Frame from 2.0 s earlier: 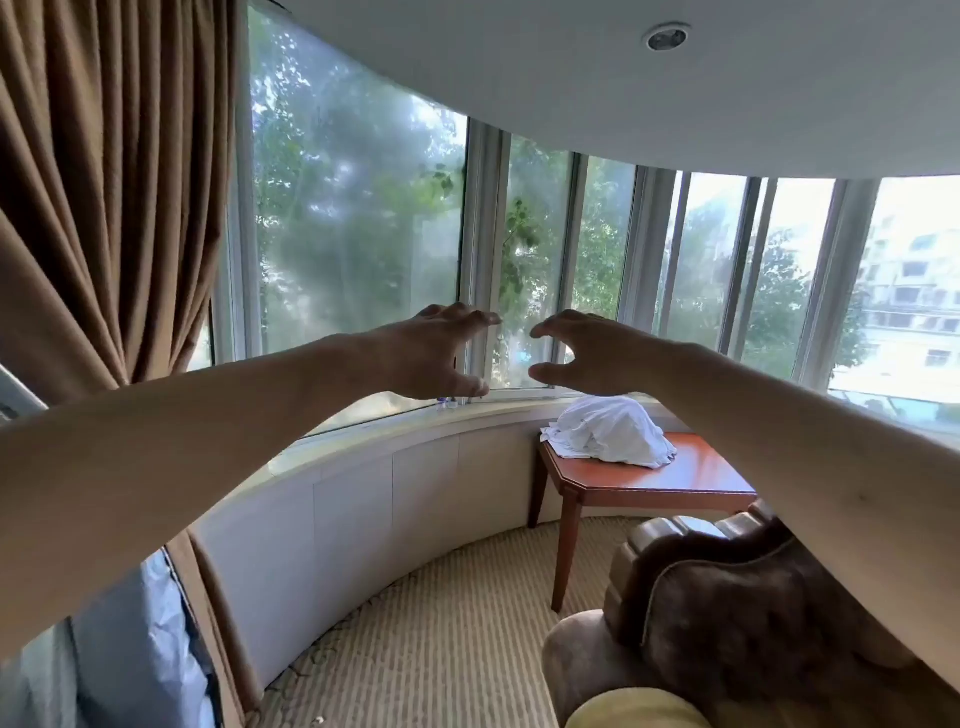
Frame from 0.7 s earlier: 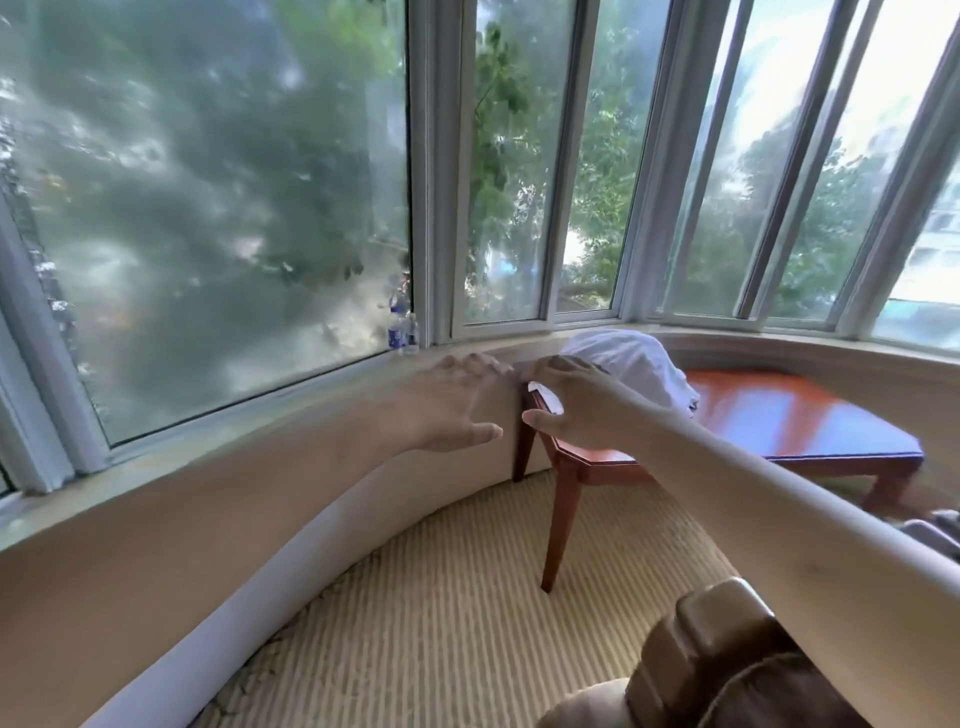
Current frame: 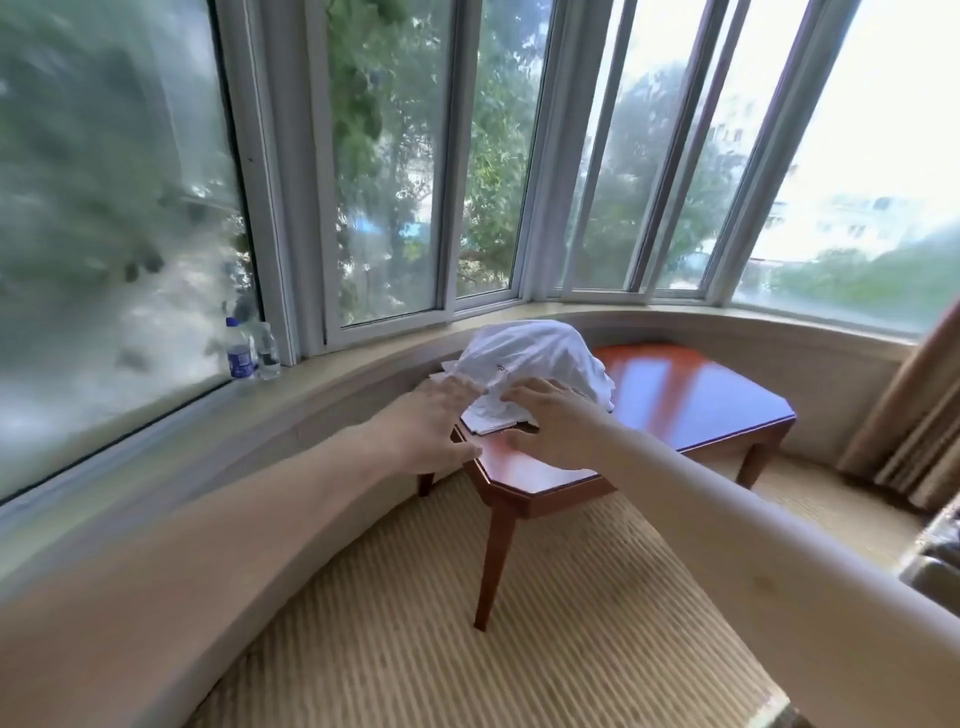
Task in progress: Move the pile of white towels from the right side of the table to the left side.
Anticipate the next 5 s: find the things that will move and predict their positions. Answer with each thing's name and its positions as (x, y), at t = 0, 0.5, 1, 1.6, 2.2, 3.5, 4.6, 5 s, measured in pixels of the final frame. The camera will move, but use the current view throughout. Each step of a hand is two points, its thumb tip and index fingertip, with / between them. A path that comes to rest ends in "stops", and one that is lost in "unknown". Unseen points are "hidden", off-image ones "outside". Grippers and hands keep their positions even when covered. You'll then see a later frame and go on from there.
bunch of white towels: (533, 360) (533, 360) (533, 360) (533, 360) (533, 360) (531, 376) (577, 334) (629, 321)
left hand: (480, 445)/(484, 379) (519, 392)/(523, 354) (570, 363)/(571, 338) (566, 334)/(561, 318) (551, 340)/(542, 325) (532, 365)/(528, 341) (588, 304)/(586, 292) (641, 287)/(640, 277)
right hand: (503, 430)/(500, 391) (534, 386)/(534, 363) (581, 369)/(580, 353) (581, 335)/(578, 325) (563, 334)/(554, 325) (552, 367)/(534, 347) (612, 304)/(602, 291) (665, 288)/(656, 276)

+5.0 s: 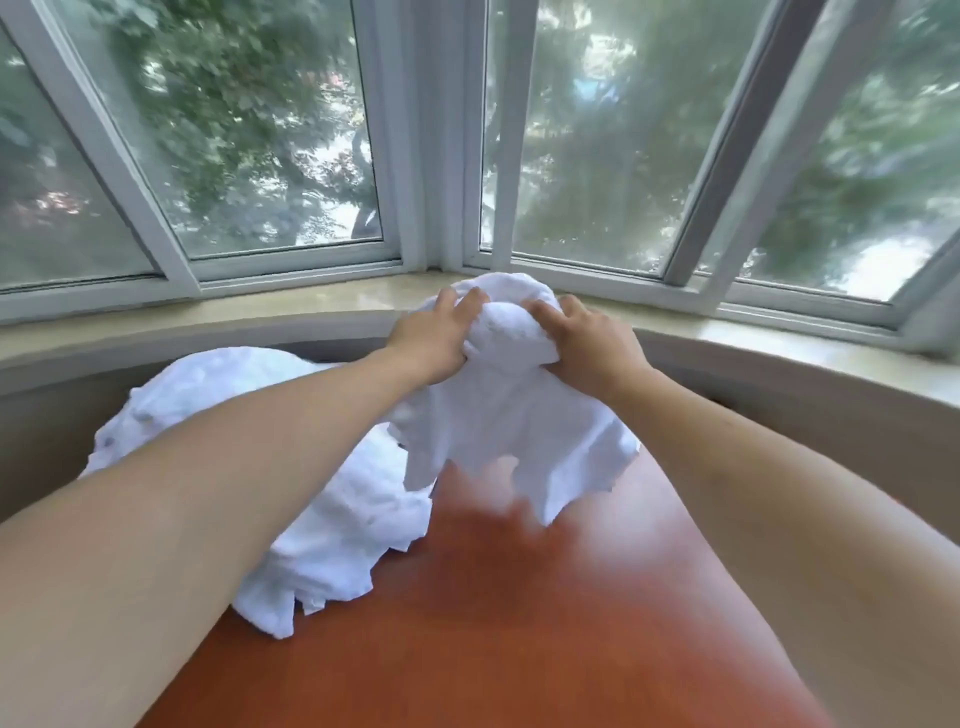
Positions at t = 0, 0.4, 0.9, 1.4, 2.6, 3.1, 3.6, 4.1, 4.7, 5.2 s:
bunch of white towels: (510, 390) (671, 422) (661, 509) (655, 497) stops
bunch of white towels: (240, 398) (240, 398) (240, 398) (240, 398) (240, 398) (235, 442) (240, 440) (229, 440) (356, 389) (599, 376)
left hand: (453, 342)/(476, 303) (654, 364)/(672, 333) (664, 516)/(665, 463) (623, 480)/(628, 447) (182, 444)/(195, 399) (187, 455)/(197, 388) (195, 429)/(205, 402) (164, 415)/(176, 393) (298, 354)/(310, 316) (570, 330)/(583, 288)
right hand: (544, 358)/(533, 310) (741, 396)/(738, 340) (702, 524)/(703, 477) (657, 494)/(659, 453) (201, 447)/(214, 403) (193, 460)/(224, 390) (213, 443)/(231, 407) (205, 430)/(211, 394) (355, 361)/(350, 317) (633, 339)/(633, 290)

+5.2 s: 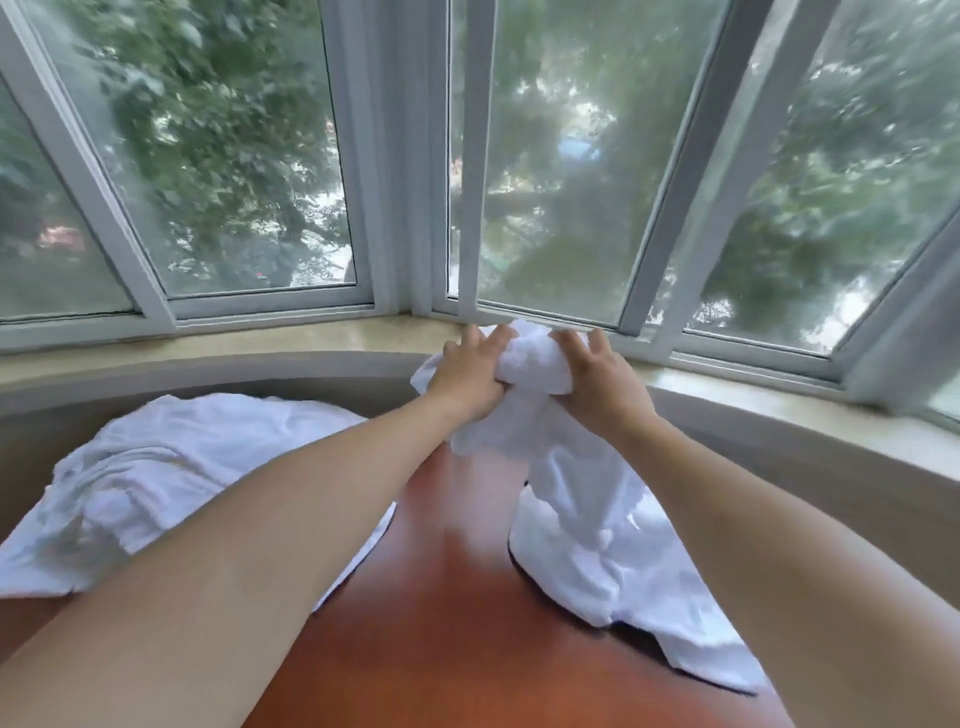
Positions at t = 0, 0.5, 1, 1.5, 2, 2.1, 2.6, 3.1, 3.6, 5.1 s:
bunch of white towels: (533, 420) (617, 521) stops
bunch of white towels: (187, 465) (187, 465) (187, 465) (187, 465) (187, 465) (187, 465) (187, 465) (187, 465) (187, 465) (166, 464)
left hand: (496, 378)/(511, 339) (602, 507)/(609, 463) (614, 557)/(623, 501) (599, 544)/(610, 504) (462, 493)/(475, 452) (397, 497)/(417, 456) (88, 572)/(131, 510) (48, 554)/(77, 507) (126, 498)/(154, 439) (81, 444)/(128, 407)
right hand: (555, 387)/(554, 342) (642, 522)/(661, 468) (639, 551)/(639, 495) (643, 549)/(635, 495) (509, 504)/(519, 462) (452, 510)/(464, 461) (136, 552)/(159, 484) (123, 520)/(140, 471) (162, 489)/(177, 440) (162, 428)/(154, 411)

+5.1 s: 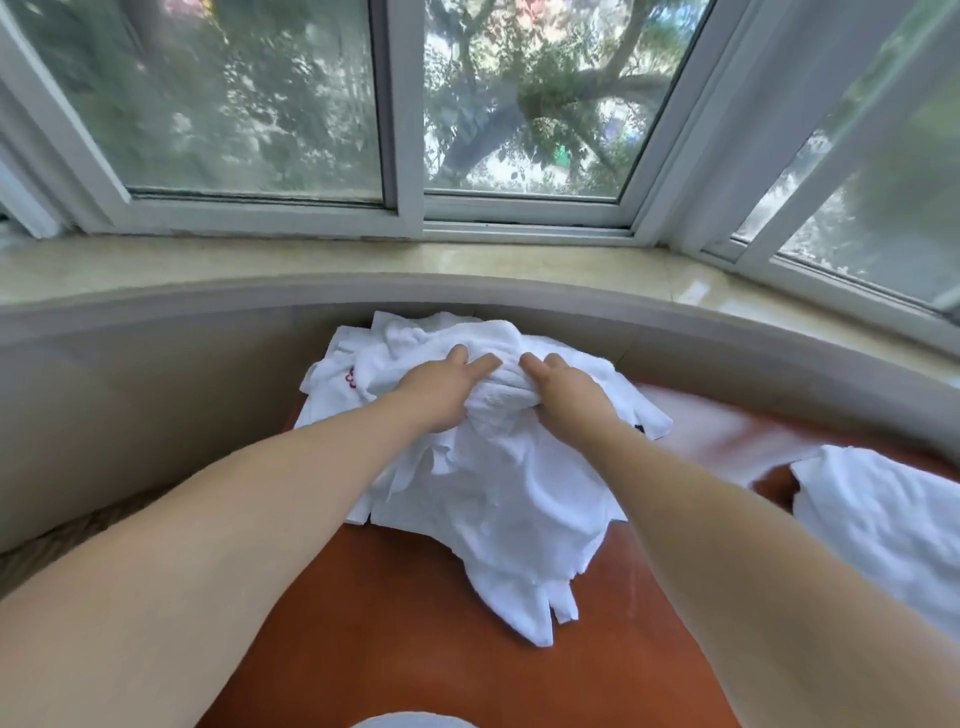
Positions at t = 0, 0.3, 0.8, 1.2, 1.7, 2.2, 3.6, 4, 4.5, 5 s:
bunch of white towels: (498, 420) (542, 418) (786, 455) outside (950, 582) (889, 562) (774, 521) stops
left hand: (453, 399)/(492, 359) (518, 378)/(562, 332) (900, 450)/(953, 383) outside outside outside (816, 624)/(793, 532) (563, 663)/(536, 551) (477, 568)/(456, 480) (477, 504)/(472, 435)
right hand: (548, 397)/(529, 372) (626, 382)/(609, 351) outside outside outside outside (850, 629)/(835, 539) (617, 656)/(601, 545) (532, 547)/(519, 462) (528, 497)/(516, 438)

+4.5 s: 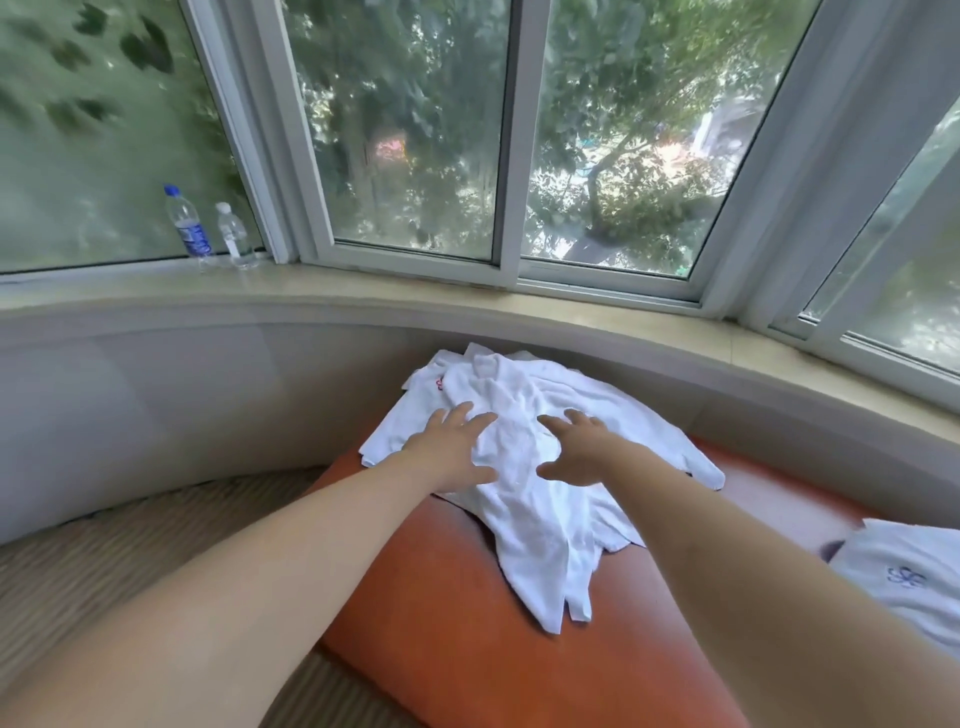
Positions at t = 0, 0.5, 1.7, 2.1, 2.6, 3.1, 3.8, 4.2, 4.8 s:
bunch of white towels: (525, 435) (525, 435) (528, 463) (527, 458) (535, 447) (570, 459) (670, 487) (778, 516) outside
left hand: (494, 474)/(493, 413) (509, 455)/(518, 409) (497, 452)/(526, 407) (494, 425)/(515, 410) (509, 400)/(531, 386) (561, 392)/(591, 370) (681, 423)/(723, 387) (893, 479)/(948, 439) outside
right hand: (538, 467)/(542, 412) (553, 464)/(554, 423) (501, 452)/(532, 410) (528, 433)/(527, 417) (551, 411)/(550, 393) (620, 404)/(617, 379) (770, 451)/(766, 414) outside outside

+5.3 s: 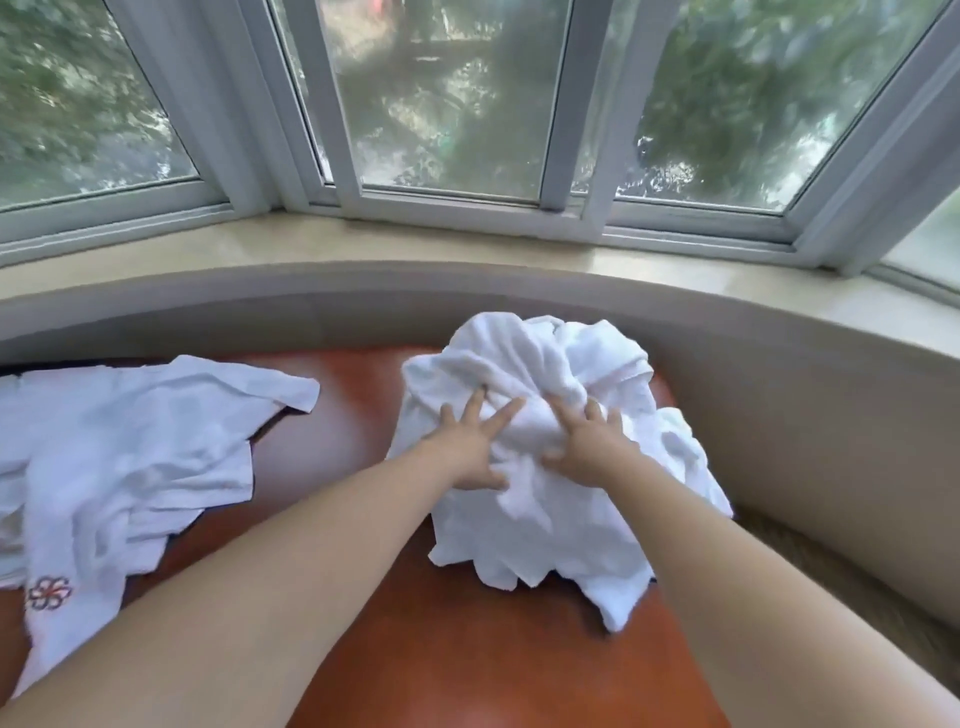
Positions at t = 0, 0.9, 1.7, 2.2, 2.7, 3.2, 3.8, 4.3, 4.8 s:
bunch of white towels with flower logos: (127, 443) (127, 443) (127, 443) (127, 443) (127, 443) (127, 443) (99, 448) (48, 459) (63, 459)
left hand: (504, 485)/(522, 398) (495, 481)/(504, 394) (112, 609)/(110, 484) outside outside outside outside/(12, 450) outside outside
right hand: (538, 456)/(550, 387) (508, 461)/(532, 381) (201, 556)/(206, 471) outside outside/(26, 493) (3, 513)/(31, 437) (52, 466)/(53, 440) (1, 454)/outside outside

